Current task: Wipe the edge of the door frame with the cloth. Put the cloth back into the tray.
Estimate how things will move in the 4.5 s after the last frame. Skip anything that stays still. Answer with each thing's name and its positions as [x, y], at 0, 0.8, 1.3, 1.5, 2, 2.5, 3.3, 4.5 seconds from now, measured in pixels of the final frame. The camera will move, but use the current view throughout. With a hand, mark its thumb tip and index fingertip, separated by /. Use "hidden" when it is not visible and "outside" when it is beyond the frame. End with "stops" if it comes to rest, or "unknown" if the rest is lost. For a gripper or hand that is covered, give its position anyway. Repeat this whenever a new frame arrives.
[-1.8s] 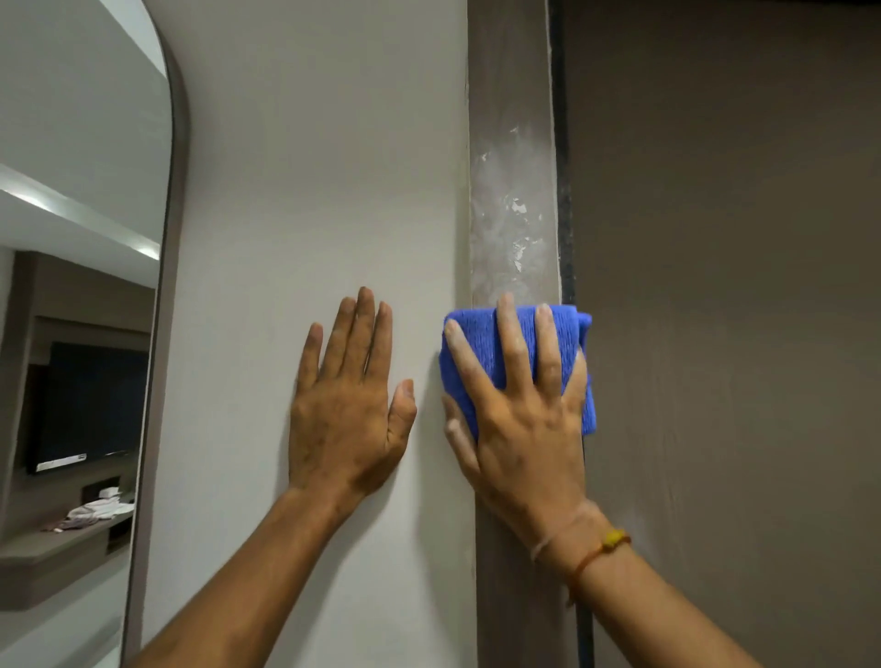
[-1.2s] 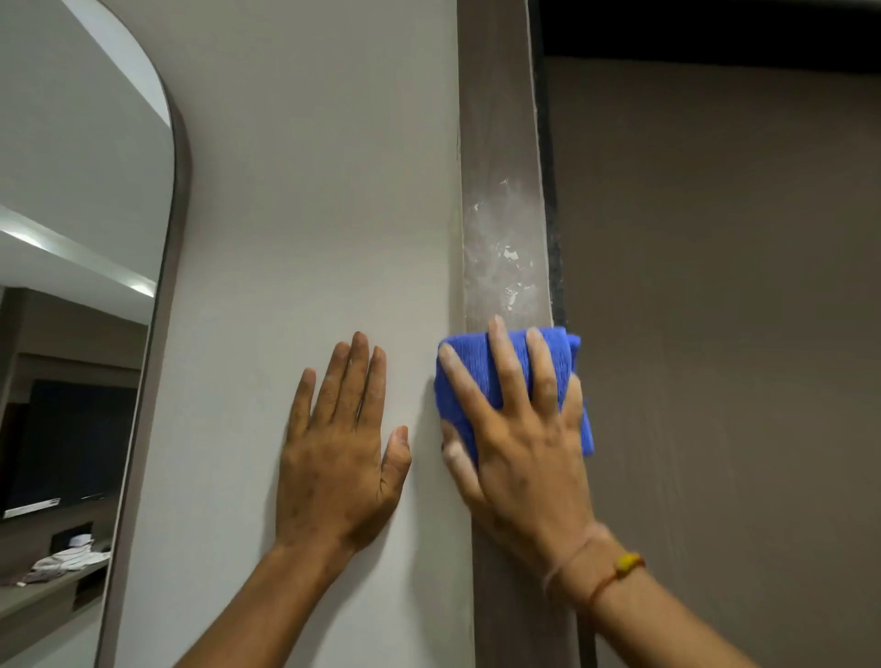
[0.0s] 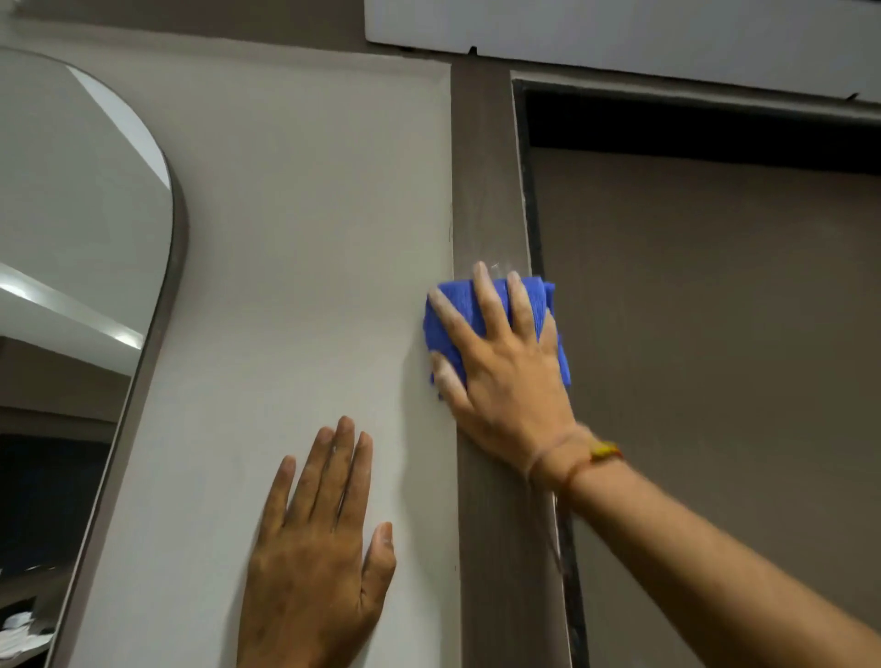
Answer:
blue cloth: [496, 335] [488, 296] [486, 319] [488, 344] [485, 336] [548, 667] hidden hidden
left hand: [387, 526]/[362, 444] [404, 368]/[382, 299] [403, 373]/[380, 304] [402, 374]/[381, 305] [399, 374]/[379, 308] [510, 660]/[475, 570] unknown
right hand: [433, 353]/[441, 287] [423, 311]/[435, 247] [420, 340]/[434, 273] [420, 369]/[435, 300] [418, 358]/[435, 286] outside/[501, 584] unknown

